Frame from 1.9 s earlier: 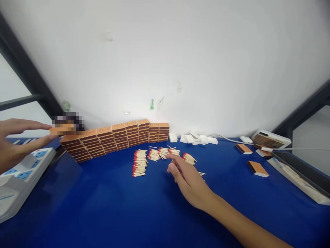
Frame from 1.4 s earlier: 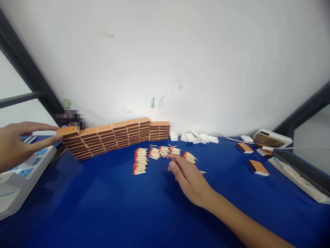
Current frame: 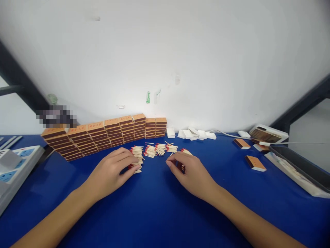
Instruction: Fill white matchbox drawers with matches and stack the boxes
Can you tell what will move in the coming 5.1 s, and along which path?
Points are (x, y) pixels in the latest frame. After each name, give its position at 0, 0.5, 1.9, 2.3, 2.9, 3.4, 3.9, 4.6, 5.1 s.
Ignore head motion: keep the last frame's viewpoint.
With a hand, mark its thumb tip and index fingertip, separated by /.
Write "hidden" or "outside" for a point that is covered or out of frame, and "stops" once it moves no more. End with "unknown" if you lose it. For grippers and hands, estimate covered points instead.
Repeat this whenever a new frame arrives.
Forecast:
white matchbox drawer: (181, 134) (181, 133) (159, 182) stops
left hand: (138, 167)/(141, 164) (143, 177)/(145, 173) (154, 191)/(156, 176) (151, 189)/(154, 180) stops
right hand: (170, 162)/(168, 168) (179, 137)/(181, 142) (171, 158)/(170, 159) (170, 152)/(171, 154) (171, 152)/(174, 155) (175, 153)/(178, 156) (172, 154)/(175, 157) stops

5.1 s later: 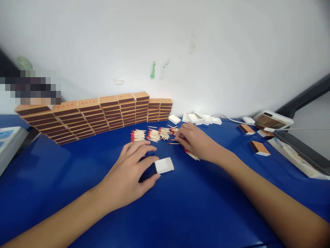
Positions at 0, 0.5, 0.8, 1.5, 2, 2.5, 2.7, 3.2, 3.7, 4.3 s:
small bunch of red-tipped matches: hidden hidden hidden hidden (170, 142) (170, 143) (171, 144) (162, 165) stops
right hand: (176, 138)/(180, 143) (175, 139)/(178, 144) (175, 141)/(177, 146) (174, 144)/(174, 146) (174, 141)/(170, 141) (173, 141)/(171, 143) (173, 141)/(175, 145) (166, 159)/(166, 164) (180, 138)/(180, 141) (181, 136)/(182, 139)

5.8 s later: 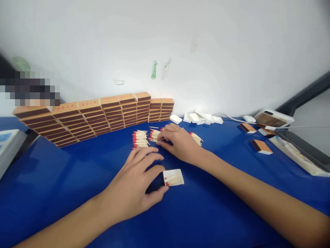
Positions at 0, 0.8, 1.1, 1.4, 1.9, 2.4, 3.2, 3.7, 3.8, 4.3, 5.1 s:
white matchbox drawer: (173, 178) (168, 167) (169, 168) (167, 165) (165, 164) stops
small bunch of red-tipped matches: (174, 182) (169, 171) (169, 172) (168, 168) hidden hidden hidden hidden hidden hidden hidden
red-tipped match: hidden (168, 149) (168, 150) (169, 151) (166, 166) hidden hidden hidden hidden hidden hidden
small bunch of red-tipped matches: hidden hidden hidden hidden hidden hidden (177, 137) (176, 135) (176, 135) (177, 137) (173, 147)
left hand: (165, 183)/(165, 174) (160, 172)/(160, 166) (160, 173)/(161, 165) (159, 170)/(159, 163) (158, 169)/(158, 160) (157, 170)/(158, 163) (158, 170)/(158, 163) (158, 170)/(158, 163) (158, 170)/(158, 162) (159, 169)/(159, 162) (158, 167)/(157, 160)
right hand: (158, 141)/(159, 143) (173, 148)/(176, 151) (172, 149)/(175, 151) (172, 149)/(176, 152) (167, 158)/(170, 160) (173, 145)/(175, 148) (182, 136)/(185, 139) (182, 134)/(181, 136) (182, 134)/(181, 136) (182, 136)/(184, 140) (177, 145)/(178, 149)

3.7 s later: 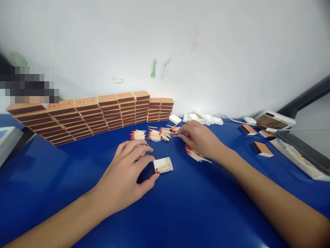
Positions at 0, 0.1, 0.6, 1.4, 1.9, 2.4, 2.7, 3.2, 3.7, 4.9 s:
small bunch of red-tipped matches: (175, 135) (175, 135) (176, 137) (171, 148) (163, 162) (164, 158) (161, 160) hidden hidden hidden
red-tipped match: hidden hidden hidden (161, 149) (157, 160) (154, 158) (149, 153) (156, 161) hidden hidden
left hand: (155, 171)/(156, 163) (156, 171)/(156, 163) (156, 170)/(156, 162) (155, 168)/(155, 160) (151, 161)/(153, 162) (149, 159)/(151, 162) (144, 154)/(147, 154) (149, 159)/(153, 159) (156, 167)/(159, 155) (155, 167)/(154, 159)
right hand: (181, 134)/(180, 136) (181, 134)/(180, 137) (181, 137)/(183, 141) (175, 146)/(177, 149) (170, 154)/(171, 162) (169, 153)/(170, 159) (166, 155)/(169, 161) (165, 157)/(164, 156) (170, 154)/(169, 158) (176, 142)/(177, 145)

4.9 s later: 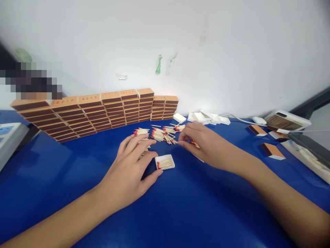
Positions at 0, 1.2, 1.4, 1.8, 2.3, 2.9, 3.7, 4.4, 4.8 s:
red-tipped match: hidden (170, 139) (171, 139) (172, 139) (168, 155) (164, 163) hidden hidden hidden
red-tipped match: hidden hidden hidden hidden hidden hidden (172, 143) (178, 145) (167, 157)
right hand: (181, 142)/(182, 145) (176, 140)/(176, 143) (175, 140)/(177, 143) (176, 141)/(178, 145) (174, 155)/(177, 158) (171, 153)/(171, 156) (174, 143)/(179, 148) (183, 145)/(184, 149) (175, 156)/(177, 160)

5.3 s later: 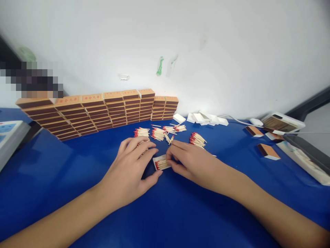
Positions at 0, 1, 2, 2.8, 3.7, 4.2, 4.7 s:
small bunch of red-tipped matches: hidden (176, 140) (177, 141) (177, 142) (163, 164) hidden hidden
left hand: (159, 167)/(159, 156) (159, 170)/(158, 163) stops
right hand: (171, 161)/(171, 164) (180, 139)/(185, 146) (181, 143)/(183, 146) (178, 143)/(181, 147) (173, 152)/(170, 155) (185, 142)/(189, 148) (185, 135)/(184, 134)

